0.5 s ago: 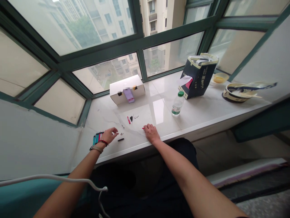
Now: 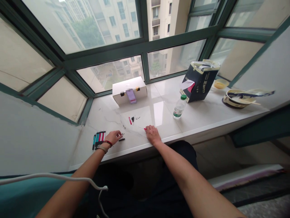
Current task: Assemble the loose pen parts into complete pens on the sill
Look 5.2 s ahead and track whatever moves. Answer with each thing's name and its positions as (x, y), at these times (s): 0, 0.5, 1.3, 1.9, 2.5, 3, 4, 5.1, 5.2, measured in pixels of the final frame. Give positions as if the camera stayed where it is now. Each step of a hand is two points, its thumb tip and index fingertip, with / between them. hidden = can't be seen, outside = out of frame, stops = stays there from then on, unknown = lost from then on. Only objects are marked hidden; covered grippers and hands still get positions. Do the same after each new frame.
left hand: (122, 136)/(121, 136) (125, 136)/(123, 136) (133, 130)/(133, 130) (134, 130)/(133, 130) (135, 130)/(134, 130) (137, 131)/(136, 131) (119, 136)/(118, 135) (135, 138)/(135, 136) (139, 139)/(138, 134)

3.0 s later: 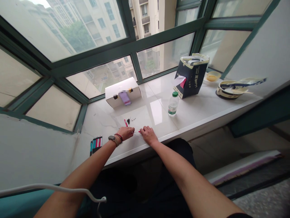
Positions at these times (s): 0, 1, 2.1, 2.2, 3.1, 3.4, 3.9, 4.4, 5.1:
red pen barrel: (140, 131) (140, 131) (142, 129) (138, 131) (122, 139) (123, 138) (123, 138) (124, 137) (127, 137)
black pen grip: hidden hidden hidden hidden (126, 122) (126, 122) (127, 121) (127, 120) (122, 129)
left hand: (133, 133)/(133, 133) (115, 140)/(115, 140) (131, 141)/(131, 138) (136, 142)/(134, 137) (123, 140)/(125, 137) (124, 140)/(125, 137) (123, 141)/(125, 138) (124, 141)/(126, 138) (126, 140)/(129, 137)
right hand: (140, 132)/(141, 132) (141, 132)/(141, 131) (142, 129)/(142, 130) (139, 131)/(139, 131) (128, 128)/(128, 127) (129, 122)/(129, 121) (128, 121)/(129, 120) (125, 121)/(127, 122) (120, 126)/(123, 125)

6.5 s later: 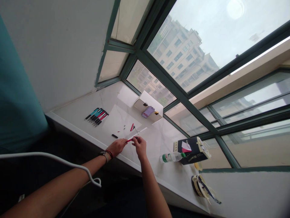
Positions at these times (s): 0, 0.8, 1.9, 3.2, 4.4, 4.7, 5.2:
red pen barrel: (128, 140) (128, 139) (128, 140) (128, 140) (130, 142) (128, 138) (106, 126)
black pen grip: (134, 139) (133, 138) (132, 138) (133, 138) (136, 141) (133, 135) (105, 121)
left hand: (127, 143)/(128, 143) (126, 143)/(127, 143) (125, 143)/(127, 143) (126, 143)/(127, 143) (127, 145)/(126, 145) (126, 142)/(126, 142) (109, 131)/(109, 130)
right hand: (134, 138)/(133, 138) (134, 136)/(134, 133) (134, 137)/(134, 134) (136, 138)/(135, 135) (135, 141)/(133, 142) (135, 141)/(131, 144) (130, 144)/(128, 145)

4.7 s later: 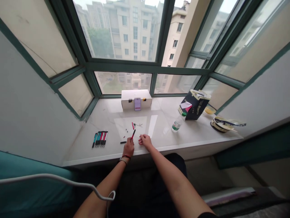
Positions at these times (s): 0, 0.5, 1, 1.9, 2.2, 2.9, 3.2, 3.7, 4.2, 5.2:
red pen barrel: (133, 136) (109, 141) (110, 145) (111, 146) (125, 143) (128, 143) stops
black pen grip: (134, 131) (105, 138) (104, 146) (105, 149) (119, 145) (122, 146) (122, 146) (121, 145) stops
small pen end cap: (124, 137) (124, 137) (124, 137) (130, 137) (138, 139) hidden hidden hidden hidden hidden
left hand: (133, 140)/(133, 140) (115, 143)/(114, 142) (117, 144)/(114, 145) (118, 144)/(116, 145) (131, 141)/(130, 142) (133, 143)/(132, 142) stops
right hand: (140, 134)/(139, 138) (138, 139)/(138, 141) (130, 140)/(129, 138) (130, 137)/(129, 136) (138, 139)/(138, 140) (136, 141)/(137, 141) (135, 142)/(137, 142) (136, 142)/(136, 143) (137, 141)/(136, 143) (135, 143)/(136, 144)

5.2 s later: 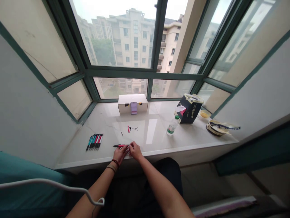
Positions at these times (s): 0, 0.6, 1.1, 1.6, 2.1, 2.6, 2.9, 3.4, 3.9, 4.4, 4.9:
red pen barrel: (122, 146) (122, 146) (122, 146) (122, 147) (123, 147) (123, 144) (118, 144) stops
black pen grip: (116, 146) (116, 146) (116, 147) (116, 147) (117, 147) (118, 141) (114, 140) (117, 140) stops
left hand: (127, 145)/(125, 146) (127, 145)/(125, 146) (128, 145)/(126, 146) (127, 145)/(126, 146) (126, 145)/(126, 146) (128, 144)/(126, 146) (121, 143)/(121, 145) (114, 147)/(116, 146) stops
right hand: (129, 145)/(130, 147) (129, 144)/(131, 148) (131, 143)/(131, 147) (130, 144)/(130, 147) (129, 143)/(130, 147) (135, 139)/(132, 145) (133, 139)/(132, 145) (128, 143)/(129, 145) (123, 135)/(122, 135) (121, 133)/(123, 133) (118, 135)/(120, 135)

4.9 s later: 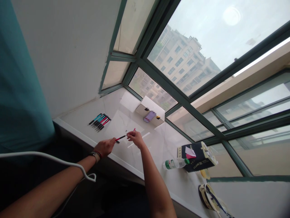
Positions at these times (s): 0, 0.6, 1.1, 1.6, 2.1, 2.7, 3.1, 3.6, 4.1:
right hand: (127, 135)/(127, 135) (126, 135)/(126, 135) (127, 136)/(126, 137) (126, 133)/(126, 136) (126, 135)/(126, 138) (127, 135)/(128, 142) (128, 138)/(127, 140) (126, 139)/(127, 143) unknown

